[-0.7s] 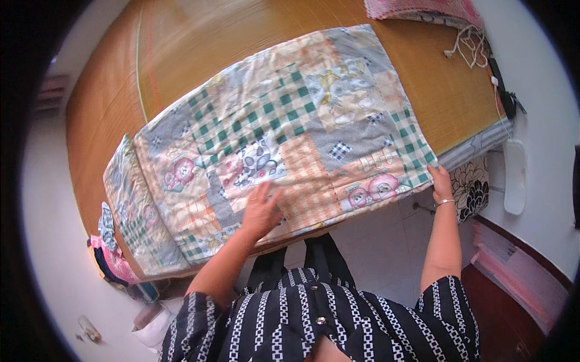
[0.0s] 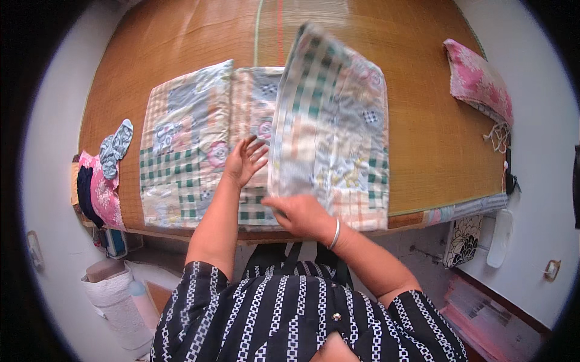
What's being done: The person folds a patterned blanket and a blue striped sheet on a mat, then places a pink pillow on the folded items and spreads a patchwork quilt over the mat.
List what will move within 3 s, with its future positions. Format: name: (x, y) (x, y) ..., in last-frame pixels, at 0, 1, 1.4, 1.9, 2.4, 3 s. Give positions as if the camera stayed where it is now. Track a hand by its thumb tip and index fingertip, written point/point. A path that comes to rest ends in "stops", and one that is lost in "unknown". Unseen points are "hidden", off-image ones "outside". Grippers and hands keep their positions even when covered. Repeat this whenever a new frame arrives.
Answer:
patchwork patterned blanket: (267, 149) (255, 147) (233, 156) (153, 156) (180, 150) (187, 160)
left hand: (249, 139)/(261, 138) (267, 197)/(263, 174) (251, 216)/(241, 196) (162, 217)/(165, 212) (171, 211)/(174, 207) (146, 196)/(149, 195)
right hand: (282, 213)/(271, 201) (388, 175)/(385, 174) (372, 142)/(365, 134) (145, 200)/(152, 191) (240, 190)/(247, 186) (283, 200)/(289, 197)

